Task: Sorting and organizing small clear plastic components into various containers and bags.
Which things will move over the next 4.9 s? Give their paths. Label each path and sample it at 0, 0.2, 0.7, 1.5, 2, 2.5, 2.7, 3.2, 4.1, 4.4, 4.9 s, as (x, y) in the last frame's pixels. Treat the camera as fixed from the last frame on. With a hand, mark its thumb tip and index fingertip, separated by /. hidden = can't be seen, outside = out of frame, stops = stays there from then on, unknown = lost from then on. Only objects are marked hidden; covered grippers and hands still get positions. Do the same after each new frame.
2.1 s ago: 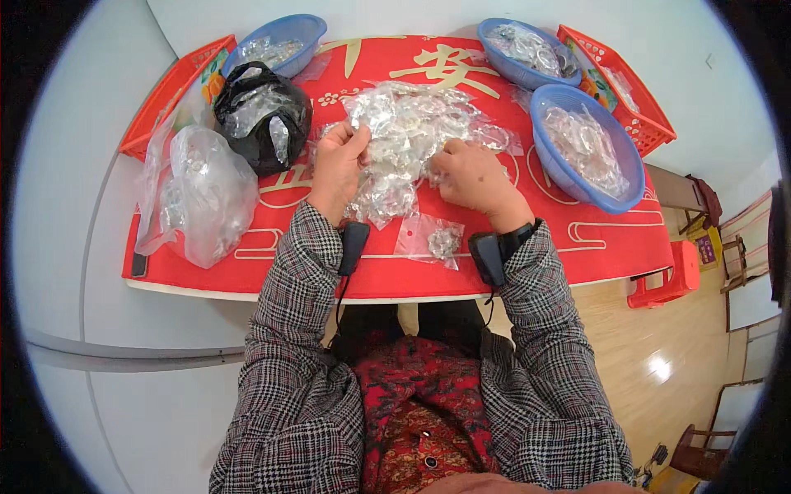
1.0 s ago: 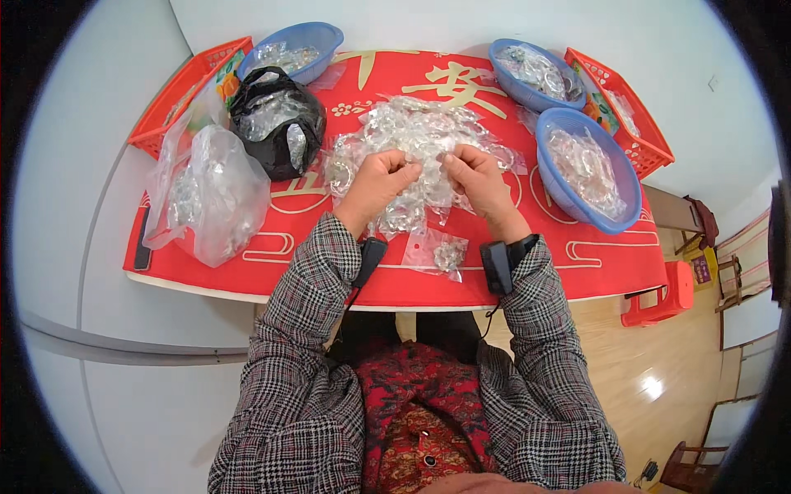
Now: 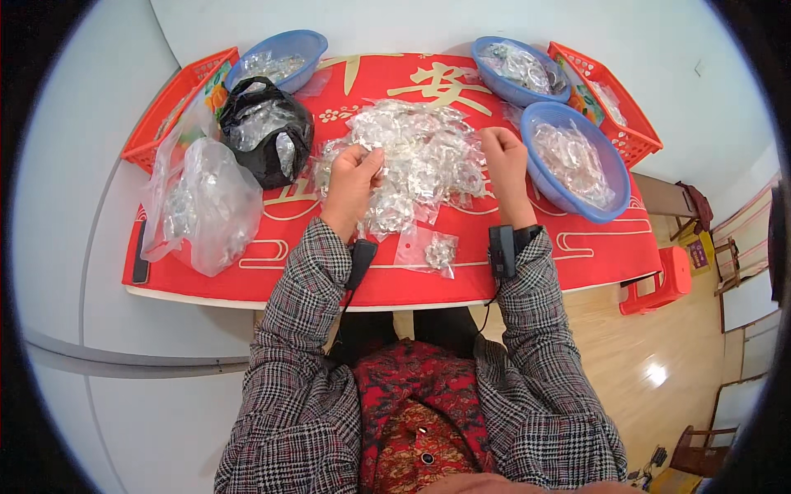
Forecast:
clear bag with silver bracelet: (389, 138) (388, 137) (388, 134) (381, 131) (371, 135) (365, 138) (363, 140) (365, 125) (368, 127) (368, 134) (396, 138)
clear bag with silver bangle: hidden (466, 169) (471, 124) (422, 153) (441, 152) hidden hidden hidden hidden hidden hidden
clear packet with silver bracelet: hidden hidden hidden hidden (412, 104) (386, 109) (392, 95) (412, 118) (429, 121) (429, 120) (419, 126)
left hand: (378, 151)/(375, 162) (378, 150)/(375, 163) (386, 155)/(381, 164) (384, 150)/(385, 144) (371, 152)/(368, 159) (373, 151)/(370, 156) (372, 152)/(369, 159) (374, 142)/(384, 140) (360, 140)/(367, 143) (383, 148)/(380, 146) (402, 157)/(396, 151)
right hand: (481, 135)/(479, 134) (465, 164)/(469, 156) (477, 140)/(473, 139) (425, 168)/(422, 171) (460, 145)/(466, 141) (401, 104)/(404, 97) (407, 94)/(412, 86) (430, 136)/(430, 133) (447, 129)/(447, 127) (446, 130)/(446, 129) (430, 141)/(427, 140)

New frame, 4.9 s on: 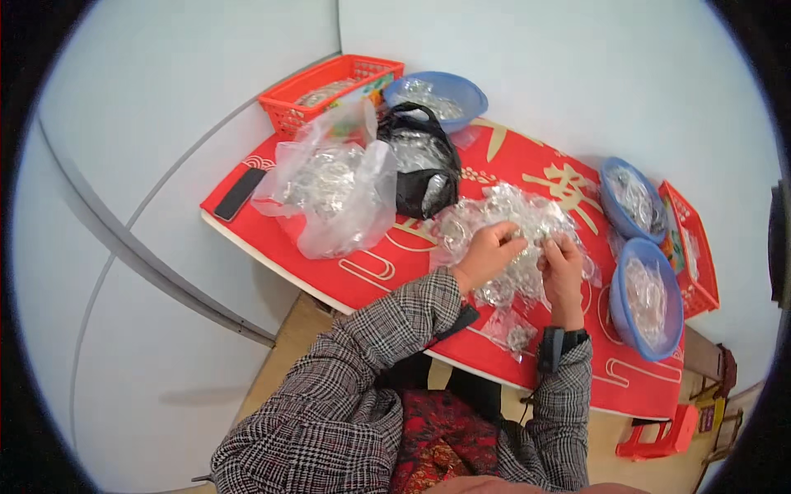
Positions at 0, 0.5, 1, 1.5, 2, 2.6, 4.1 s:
clear bag with silver bracelet: (525, 225) (526, 227) (351, 68) hidden hidden hidden hidden
left hand: (524, 244)/(519, 235) (518, 235)/(511, 245) (457, 115)/(452, 121) (501, 235)/(494, 213) (505, 220)/(498, 212) (525, 228)/(522, 225) (510, 273)/(510, 238)
right hand: (551, 241)/(549, 239) (561, 235)/(556, 238) (566, 234)/(560, 237) (578, 231)/(573, 236) (555, 232)/(549, 235) (545, 240)/(540, 249) (571, 232)/(566, 236)

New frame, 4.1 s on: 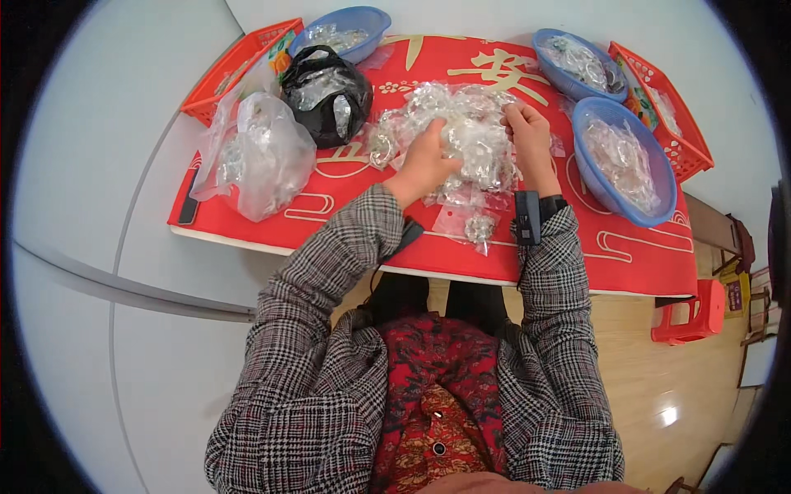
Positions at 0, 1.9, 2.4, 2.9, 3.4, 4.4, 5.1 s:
clear packet with silver bracelet: (488, 111) (472, 105) (471, 104) hidden hidden hidden hidden
clear pouch with silver bracelet: hidden (393, 119) (403, 97) (443, 107) (454, 118) (438, 105) (438, 103)
left hand: (456, 167)/(445, 132) (394, 122)/(385, 114) (393, 100)/(390, 98) (444, 116)/(450, 115) (445, 131)/(450, 128) (427, 117)/(432, 115) (425, 117)/(431, 110)
right hand: (507, 106)/(503, 112) (481, 116)/(483, 119) (480, 116)/(480, 119) (475, 112)/(470, 117) (480, 118)/(475, 119) (465, 262)/(456, 272) (526, 107)/(533, 108)

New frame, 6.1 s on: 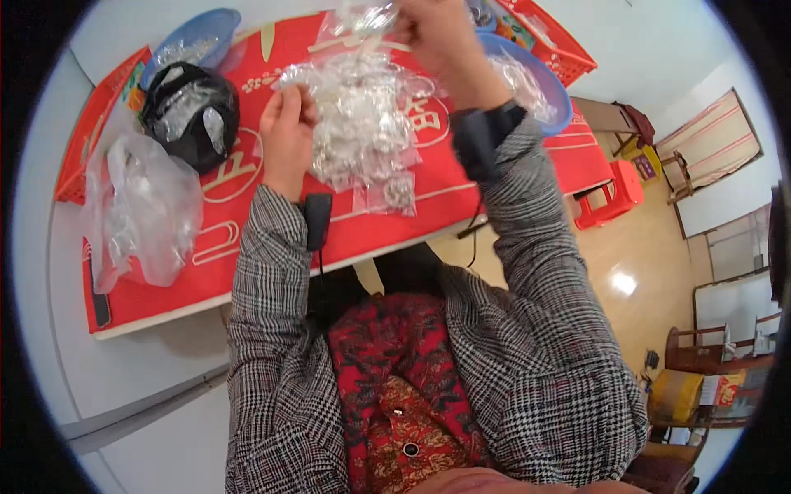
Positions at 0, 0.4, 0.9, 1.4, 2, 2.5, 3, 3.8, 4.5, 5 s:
clear zip bag with silver bangle: (361, 21) (533, 34) outside (390, 46) (356, 82) (349, 95) (352, 97) (357, 100) (353, 100) outside
left hand: (291, 89)/(303, 90) (308, 90)/(319, 87) (342, 106)/(350, 109) (338, 115)/(344, 116) (343, 105)/(345, 103) (338, 108)/(339, 106) (330, 109)/(331, 107) (335, 109)/(336, 109) (300, 102)/(314, 114) (294, 102)/(311, 114)
right hand: outside/(401, 5) outside/(563, 5) outside (418, 42)/(418, 42) (386, 86)/(382, 78) (382, 101)/(377, 94) (379, 98)/(375, 104) (385, 94)/(381, 100) (380, 101)/(379, 106) (531, 19)/(527, 24)

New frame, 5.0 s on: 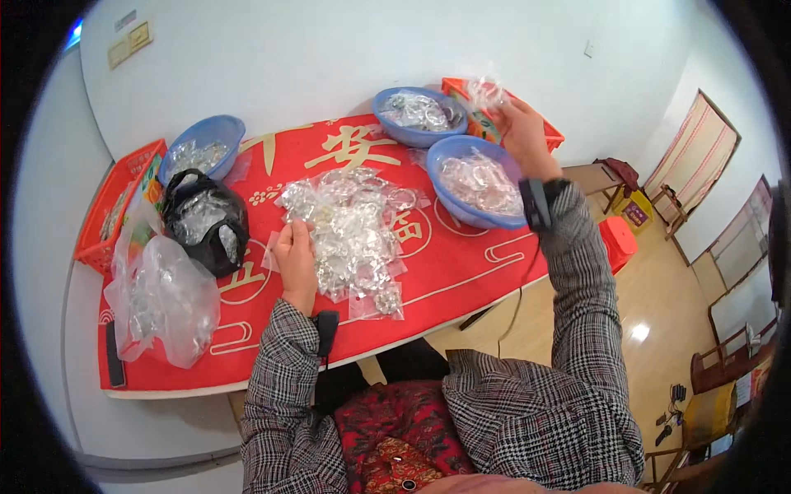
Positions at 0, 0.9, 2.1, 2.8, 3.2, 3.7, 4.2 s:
left hand: (295, 222)/(310, 232) (319, 227)/(326, 234) unknown
right hand: (490, 119)/(487, 124) (353, 222)/(349, 222) (353, 229)/(348, 226) stops

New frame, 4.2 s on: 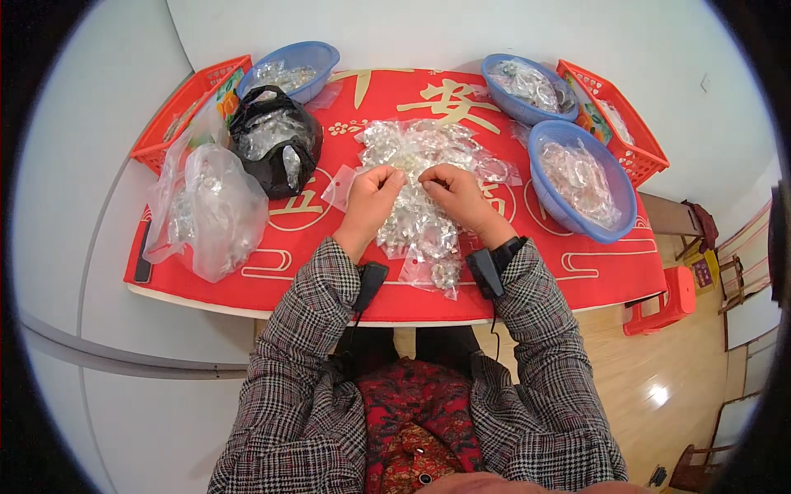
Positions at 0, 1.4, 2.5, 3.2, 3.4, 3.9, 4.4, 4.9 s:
pile of clear bagged bracelets: (418, 180) (418, 180) (427, 170) (418, 162) stops
bunch of clear bracelet packets: hidden hidden hidden (429, 164) (421, 162) (421, 164) (418, 163) (449, 161)
left hand: (401, 175)/(405, 183) (365, 151)/(374, 157) (346, 156)/(356, 164) (390, 176)/(393, 177) (393, 180)/(395, 181) (414, 174)/(405, 163) (381, 168)/(379, 168) (386, 179)/(387, 172)
right hand: (427, 185)/(424, 180) (441, 185)/(438, 177) (406, 230)/(378, 215) (456, 157)/(458, 135) (453, 162)/(452, 142) (439, 170)/(437, 149) (453, 161)/(453, 139) (471, 150)/(474, 133)

